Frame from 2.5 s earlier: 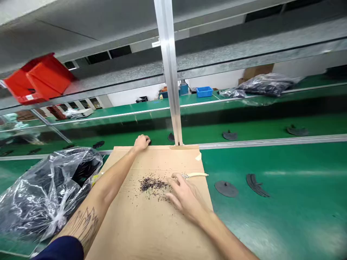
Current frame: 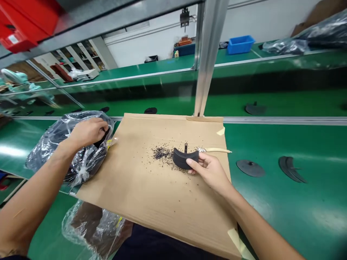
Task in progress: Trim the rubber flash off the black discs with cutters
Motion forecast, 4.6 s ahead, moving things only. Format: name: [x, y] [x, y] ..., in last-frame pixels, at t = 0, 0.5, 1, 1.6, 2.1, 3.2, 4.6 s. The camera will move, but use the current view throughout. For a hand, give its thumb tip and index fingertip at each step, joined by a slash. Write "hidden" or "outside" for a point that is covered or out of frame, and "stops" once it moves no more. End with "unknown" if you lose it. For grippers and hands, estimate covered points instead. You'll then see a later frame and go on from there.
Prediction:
yellow-handled cutters: [211, 150] [211, 150] [211, 150] [211, 150] [211, 150] [211, 150] [198, 159]
black oval disc: [103, 134] [172, 154] [168, 161] [172, 162] [170, 167] [168, 174] [165, 160]
black crescent piece with stem: [185, 159] [186, 168] [188, 175] [186, 174] [187, 173] [187, 180] [185, 164]
left hand: [109, 129]/[105, 132] [169, 154]/[169, 150] [171, 160]/[173, 149] [174, 162]/[176, 155] [175, 172]/[180, 162] [173, 178]/[178, 170] [169, 160]/[171, 156]
right hand: [185, 158]/[183, 157] [179, 166]/[180, 167] [177, 166]/[183, 173] [177, 166]/[182, 173] [178, 171]/[173, 171] [178, 174]/[169, 173] [190, 162]/[183, 149]

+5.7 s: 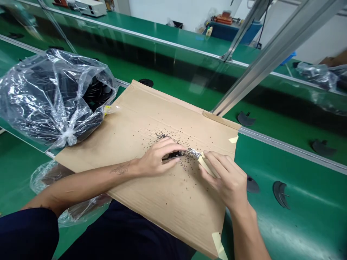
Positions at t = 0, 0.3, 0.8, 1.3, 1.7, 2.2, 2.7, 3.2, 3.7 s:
yellow-handled cutters: [202, 160] [200, 159] [217, 153] [198, 164] [198, 166] [199, 167] [198, 168] [198, 166] [201, 161]
black oval disc: [173, 155] [174, 155] [177, 150] [181, 157] [181, 159] [181, 160] [181, 162] [179, 158] [176, 159]
black crescent piece with stem: [176, 157] [176, 158] [183, 153] [184, 161] [184, 164] [184, 165] [184, 166] [183, 162] [179, 162]
left hand: [180, 157]/[187, 150] [179, 156]/[189, 147] [172, 151]/[182, 145] [177, 154]/[181, 156] [179, 156]/[180, 158] [179, 158]/[181, 160] [178, 158]/[181, 162] [180, 160]/[181, 160] [173, 161]/[192, 151]
right hand: [202, 162]/[201, 153] [201, 159]/[203, 151] [214, 157]/[211, 144] [198, 164]/[196, 151] [200, 164]/[196, 156] [199, 163]/[196, 157] [201, 162]/[196, 158] [202, 162]/[197, 158] [201, 159]/[200, 151]

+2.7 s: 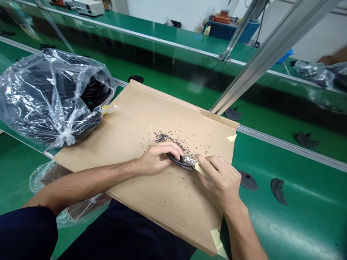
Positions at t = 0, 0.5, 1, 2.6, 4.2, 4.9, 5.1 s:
yellow-handled cutters: [196, 165] [196, 164] [200, 159] [215, 157] stops
black oval disc: [179, 160] [178, 157] [174, 157] [169, 90] stops
black crescent piece with stem: [183, 164] [182, 161] [178, 160] [169, 92] stops
black oval disc: hidden hidden hidden hidden [107, 88] [191, 148] [190, 151]
black crescent piece with stem: [233, 114] [233, 114] [233, 114] [233, 114] [195, 148] [186, 162] [187, 164]
left hand: [176, 156]/[179, 160] [178, 158]/[180, 158] [172, 159]/[190, 148] [223, 102]/[218, 103] [111, 90]/[107, 88] [175, 148]/[185, 147] [174, 152]/[184, 151]
right hand: [199, 160]/[194, 156] [200, 160]/[195, 156] [199, 156]/[198, 149] [196, 158]/[209, 154] [201, 155]/[210, 169] [198, 161]/[198, 172] [199, 160]/[197, 171]

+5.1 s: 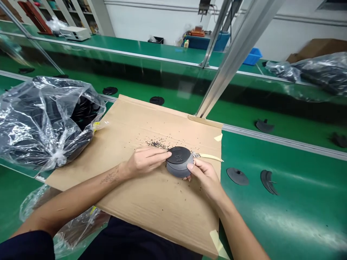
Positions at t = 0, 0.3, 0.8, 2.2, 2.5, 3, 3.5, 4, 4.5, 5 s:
yellow-handled cutters: [205, 157] [205, 157] [205, 157] [205, 157] [205, 157] [198, 155] [184, 165] [184, 166] [183, 168] [185, 163]
black oval disc: [178, 155] [175, 159] [171, 163] [166, 173] [167, 170] [162, 159] [163, 159] [163, 160] [162, 162] [163, 158]
black crescent piece with stem: [179, 168] [176, 173] [174, 176] [174, 179] [175, 175] [172, 163] [173, 164] [172, 164] [170, 166] [168, 162]
left hand: [164, 158]/[172, 155] [168, 160]/[168, 154] [167, 162]/[173, 152] [171, 175]/[175, 170] [171, 173]/[178, 166] [169, 162]/[168, 158] [168, 162]/[170, 157] [169, 163]/[171, 159] [169, 164]/[171, 160] [168, 160]/[172, 154]
right hand: [186, 162]/[187, 173] [181, 165]/[184, 175] [176, 168]/[183, 179] [173, 174]/[172, 173] [173, 174]/[171, 170] [196, 159]/[197, 149] [180, 169]/[179, 158] [181, 168]/[179, 158] [180, 169]/[178, 163] [182, 163]/[184, 156]

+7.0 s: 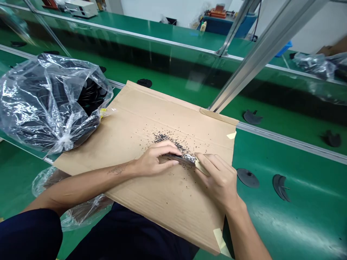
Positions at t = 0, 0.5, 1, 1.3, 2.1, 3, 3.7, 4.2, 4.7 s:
yellow-handled cutters: [196, 162] [205, 154] [211, 151] [216, 155] stops
black oval disc: [175, 157] [178, 152] [165, 129] [178, 91] [170, 92] stops
black crescent piece with stem: [180, 160] [180, 159] [170, 125] [181, 89] [170, 93] stops
black oval disc: hidden hidden hidden hidden hidden hidden hidden [100, 89] [138, 97]
black crescent piece with stem: [252, 117] [252, 117] [252, 117] [252, 117] [252, 117] [250, 122] [219, 155] [198, 160] [199, 159]
left hand: [177, 161]/[184, 155] [177, 154]/[181, 149] [161, 114]/[172, 120] [191, 92]/[191, 90] [247, 129]/[247, 128] [251, 122]/[247, 117] [202, 148]/[202, 154] [112, 92]/[109, 88] [131, 94]/[135, 95]
right hand: [199, 161]/[193, 155] [199, 154]/[203, 146] [203, 152]/[209, 147] [198, 155]/[207, 151] [192, 159]/[205, 155] [191, 161]/[204, 158] [215, 153]/[225, 140] [199, 158]/[195, 157] [198, 155]/[200, 162]

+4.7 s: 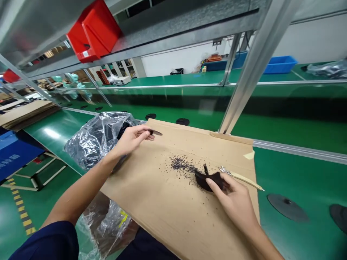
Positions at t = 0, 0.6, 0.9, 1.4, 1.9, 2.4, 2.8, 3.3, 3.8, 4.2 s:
black oval disc: [154, 132] [196, 181] [195, 182] [194, 180] [194, 182] [192, 188] [192, 189] [192, 190] [191, 189] [190, 184]
black crescent piece with stem: [209, 181] [200, 194] [199, 193] [197, 191] [196, 192] [196, 191] [196, 192] [196, 193] [197, 192] [195, 186]
left hand: [149, 131]/[152, 131] [191, 182]/[200, 172] [193, 183]/[199, 172] [192, 179]/[191, 173] [193, 182]/[195, 175] [195, 189]/[199, 182] [193, 187]/[201, 183] [190, 187]/[200, 186] [195, 192]/[200, 186] [192, 190]/[202, 180]
right hand: [208, 176]/[213, 185] [198, 185]/[199, 188] [197, 184]/[199, 188] [196, 186]/[198, 188] [196, 186]/[198, 189] [199, 191]/[191, 186] [201, 191]/[190, 184] [199, 193]/[189, 188] [198, 193]/[189, 187] [197, 188]/[191, 182]

